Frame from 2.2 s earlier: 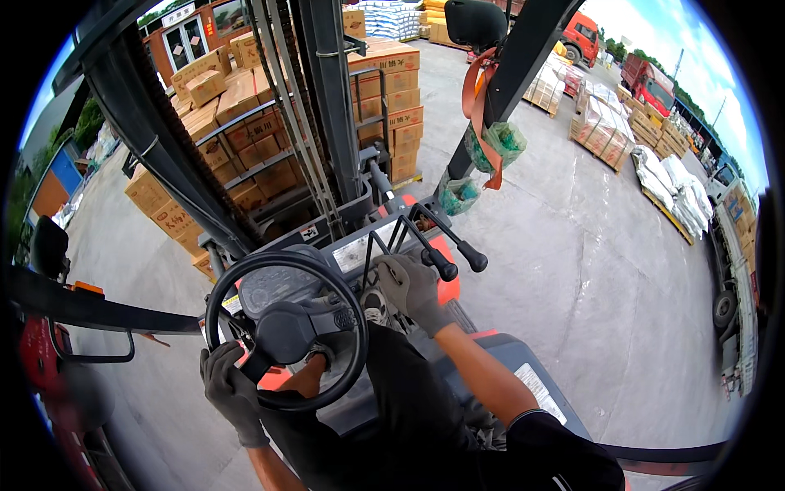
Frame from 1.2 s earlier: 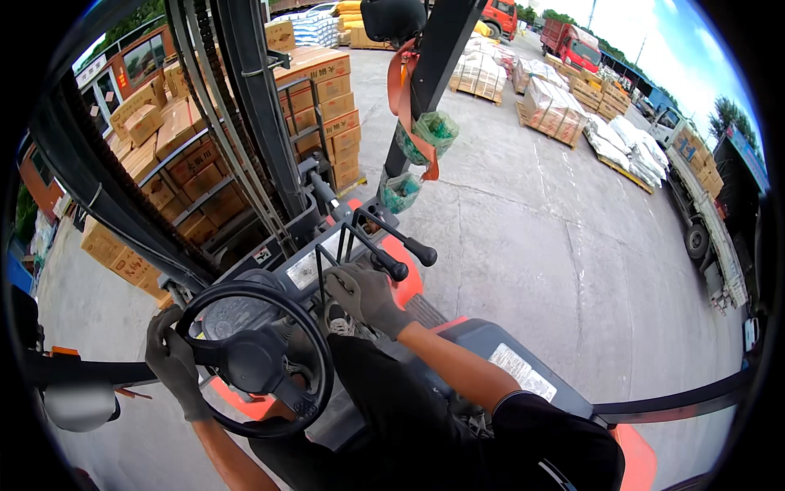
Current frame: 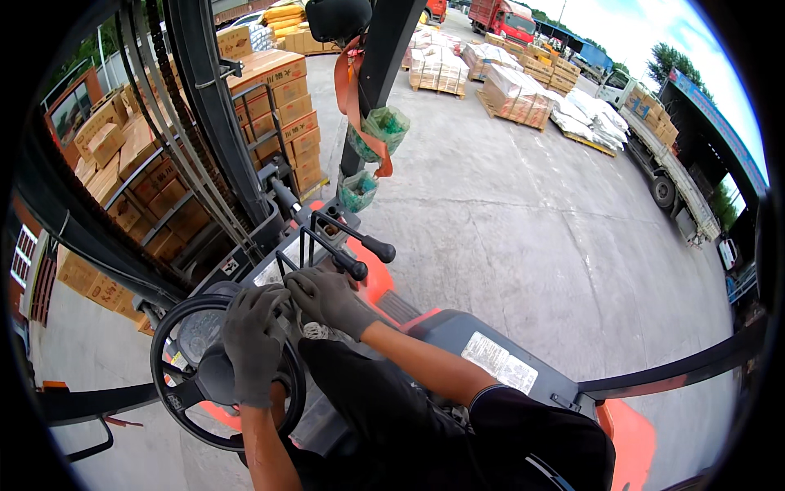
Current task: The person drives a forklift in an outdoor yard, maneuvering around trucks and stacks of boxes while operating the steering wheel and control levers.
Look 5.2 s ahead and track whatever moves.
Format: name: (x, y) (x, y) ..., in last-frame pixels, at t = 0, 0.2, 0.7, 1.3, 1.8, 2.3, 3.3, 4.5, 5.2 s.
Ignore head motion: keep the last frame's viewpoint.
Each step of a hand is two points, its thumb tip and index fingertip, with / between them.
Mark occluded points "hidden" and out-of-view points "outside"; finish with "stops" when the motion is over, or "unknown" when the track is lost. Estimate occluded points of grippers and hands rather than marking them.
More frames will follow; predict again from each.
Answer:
black steering wheel: (227, 373) (223, 374) (221, 377) (186, 386) (178, 384) (194, 385) (201, 383) (210, 373) (204, 380)
black lift lever: (352, 266) (352, 266) (352, 266) (352, 266) (352, 266) (352, 266) (352, 266) (352, 266) (275, 263)
black tilt lever: (380, 250) (380, 250) (380, 250) (380, 250) (380, 250) (380, 250) (380, 250) (346, 260) (337, 275)
pallet of cardboard boxes: (178, 178) (172, 172) (157, 179) (129, 191) (113, 205) (125, 206) (142, 195) (98, 245) (142, 200)
left hand: (267, 320)/(280, 298) (306, 382)/(318, 360) (151, 391)/(154, 375) (172, 305)/(182, 285) (134, 314)/(139, 297) (229, 446)/(231, 430) (238, 445)/(238, 430) (153, 301)/(158, 288) (138, 317)/(145, 301)
right hand: (292, 288)/(290, 281) (294, 289)/(292, 279) (290, 292)/(286, 286) (274, 300)/(271, 293) (277, 296)/(274, 291) (276, 299)/(273, 293) (280, 299)/(279, 292) (336, 260)/(330, 250) (259, 260)/(255, 251)

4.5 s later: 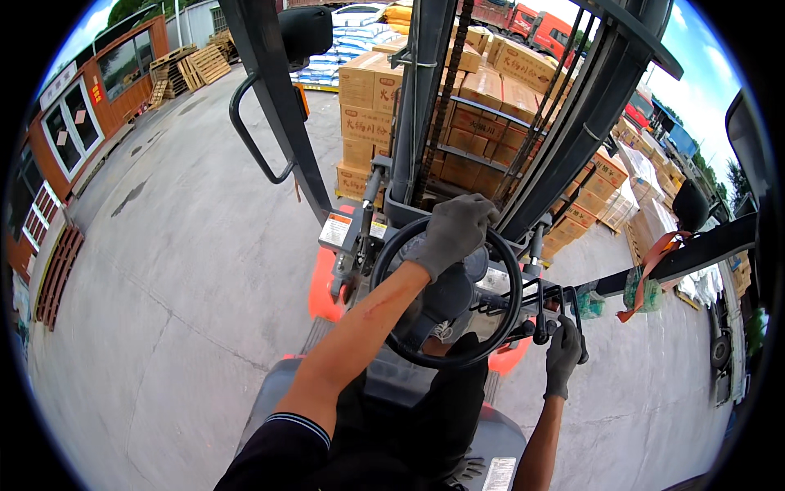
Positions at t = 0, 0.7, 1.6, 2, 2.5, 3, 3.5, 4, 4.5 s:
black lift lever: (541, 330) (534, 287) (543, 281) (543, 280) (540, 281) (542, 281) (545, 284) (547, 283) (542, 297)
pallet of cardboard boxes: (481, 137) (508, 150) (500, 137) (503, 142) (508, 146) (505, 142) (498, 147) (497, 153) (493, 154)
left hand: (474, 216)/(487, 215) (453, 207)/(471, 209) (456, 212)/(474, 210) (455, 206)/(471, 209) (453, 209)/(470, 210) (455, 213)/(473, 212) (457, 215)/(474, 213) (458, 217)/(475, 216) (457, 221)/(473, 220)
right hand: (558, 326)/(559, 317) (534, 277)/(536, 270) (540, 272)/(541, 265) (539, 268)/(541, 261) (536, 272)/(538, 263) (537, 270)/(539, 263) (541, 269)/(541, 263) (540, 270)/(542, 264) (534, 287)/(536, 278)

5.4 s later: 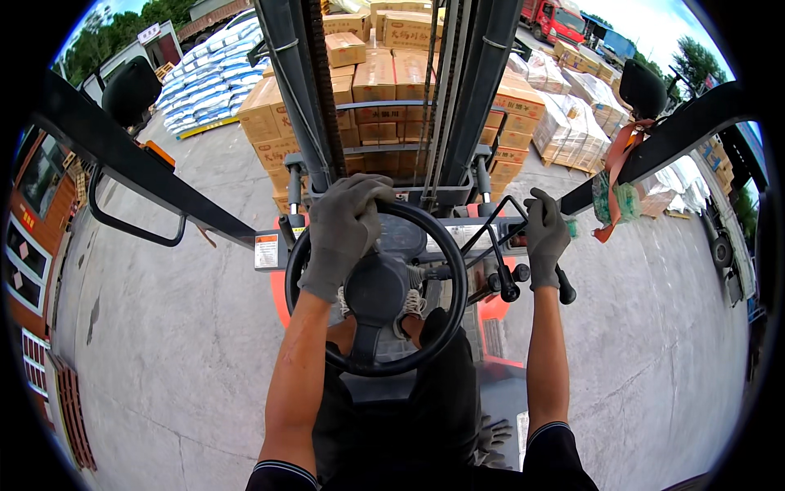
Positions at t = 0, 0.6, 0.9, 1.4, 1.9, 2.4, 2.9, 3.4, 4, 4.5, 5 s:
black steering wheel: (377, 287) (377, 286) (378, 288) (375, 291) (373, 291) (372, 289) (368, 290) (366, 286) (358, 280) (358, 276) (349, 272)
black lift lever: (508, 286) (508, 286) (508, 286) (508, 286) (506, 287) (512, 283) (510, 283) (509, 282) (513, 290) (523, 294) (521, 283)
black tilt lever: (541, 221) (540, 225) (539, 286) (542, 286) (542, 286) (541, 283) (528, 228) (511, 279) stops
round-knob gear lever: hidden hidden hidden (501, 333) (489, 374) stops
pallet of cardboard boxes: (386, 110) (394, 109) (358, 116) stops
left hand: (368, 203)/(385, 193) (364, 202)/(384, 190) (368, 201)/(386, 192) (366, 200)/(384, 193) (366, 198)/(380, 193) (393, 192)/(408, 190) (479, 252)/(486, 247) (458, 216)/(467, 209) (459, 224)/(467, 215) (462, 221)/(465, 217) (449, 212)/(451, 209)
right hand: (538, 202)/(535, 193) (536, 211)/(534, 200) (536, 301)/(533, 292) (489, 324)/(483, 318) (501, 294)/(491, 281) (549, 270)/(543, 254) (540, 217)/(534, 205) (500, 272)/(492, 261) (502, 281)/(493, 268) (505, 279)/(497, 264) (500, 267)/(491, 255)

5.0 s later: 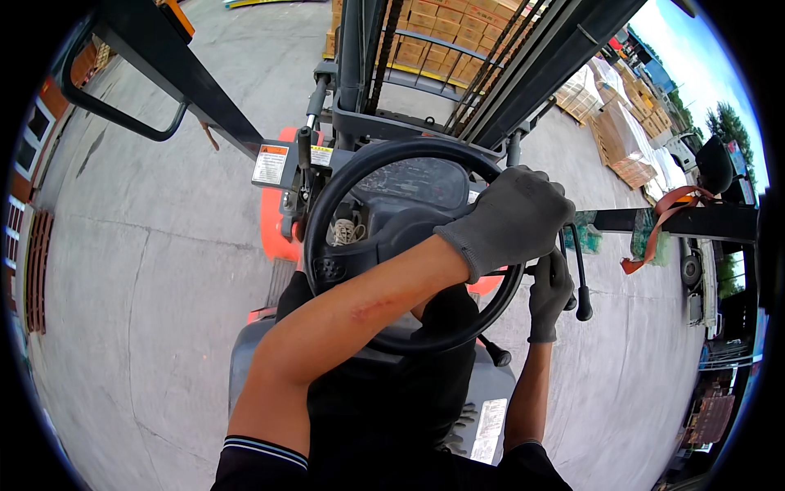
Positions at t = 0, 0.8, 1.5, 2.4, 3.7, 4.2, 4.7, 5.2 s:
black steering wheel: (415, 245) (389, 229) (393, 227) (369, 159) (388, 192) (381, 199) (388, 195) (387, 191)
black lift lever: (552, 279) (524, 293) (508, 301) (514, 265) (514, 293) (515, 287) (500, 307) (518, 281)
round-knob gear lever: (502, 357) (502, 357) (502, 357) (502, 357) (496, 257) hidden hidden hidden
left hand: (547, 224)/(547, 220) (374, 325)/(384, 317) (307, 199)/(330, 193) (445, 288)/(481, 279) (412, 339)/(429, 337) (505, 192)/(514, 188) (320, 248)/(343, 228) (465, 139)/(498, 129)
right hand: (543, 262)/(539, 247) (522, 291)/(514, 267) (502, 306)/(498, 286) (512, 247)/(509, 227) (499, 235)/(496, 228) (538, 286)/(537, 266) (499, 306)/(495, 281) (513, 261)/(513, 244)

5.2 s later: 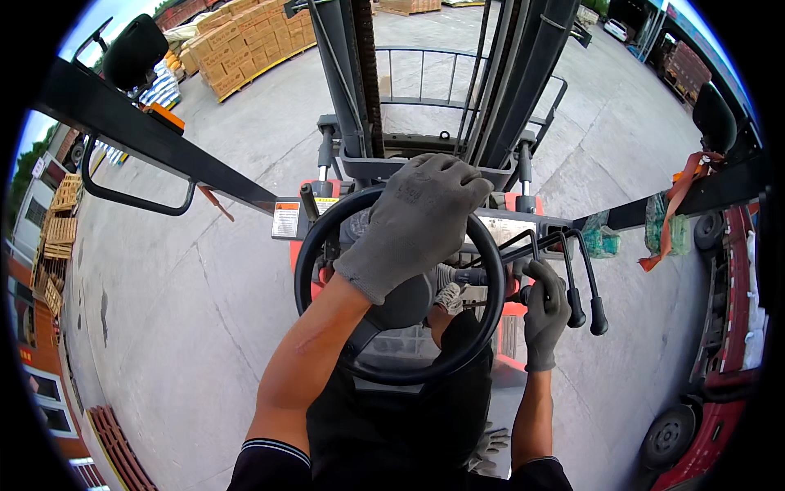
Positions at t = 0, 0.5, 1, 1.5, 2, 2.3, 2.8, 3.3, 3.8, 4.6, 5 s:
black steering wheel: (399, 287) (411, 292) (397, 293) (387, 283) (377, 276) (379, 281) (380, 292) (391, 295) (381, 297) (385, 289) (384, 285)
left hand: (453, 209)/(482, 186) (490, 350)/(513, 343) (455, 370)/(476, 365) (458, 370)/(475, 366) (440, 372)/(448, 368) (466, 365)/(470, 362) (435, 210)/(458, 208) (319, 255)/(344, 240) (310, 266)/(330, 252) (383, 368)/(394, 365) (428, 379)/(447, 375)
right hand: (536, 283)/(533, 268) (521, 283)/(521, 268) (514, 282)/(517, 269) (524, 287)/(523, 273) (516, 281)/(514, 266) (519, 278)/(516, 265) (510, 283)/(506, 271) stops

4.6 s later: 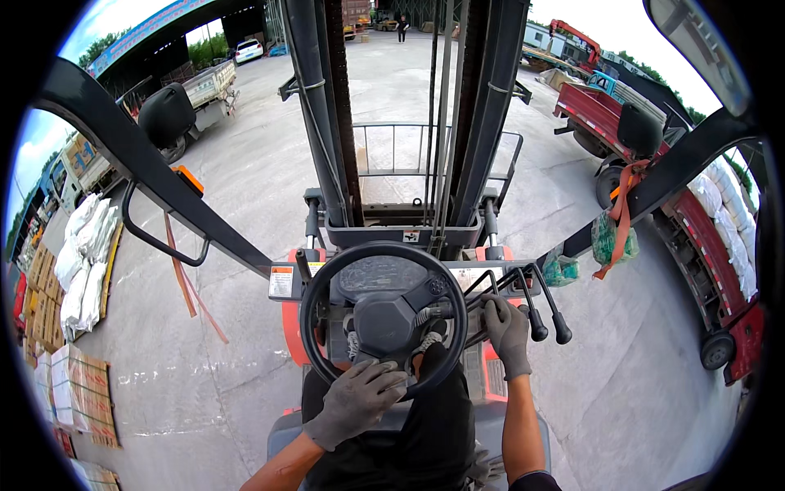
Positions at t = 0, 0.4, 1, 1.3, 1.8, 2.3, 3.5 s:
black steering wheel: (383, 323) (380, 322) (384, 324) (406, 321) (435, 315) (446, 309) (475, 307)
left hand: (390, 398)/(401, 391) (436, 403)/(453, 394) (418, 400)/(433, 396) (431, 396)/(449, 392) (497, 283)/(507, 275) (517, 320)/(527, 313) (533, 327)/(541, 318)
right hand: (491, 303)/(486, 300) (489, 304)/(485, 298) (486, 305)/(482, 297) (493, 299)/(487, 296) (500, 292)/(495, 288) (513, 289)/(505, 287) (521, 308)/(516, 303)

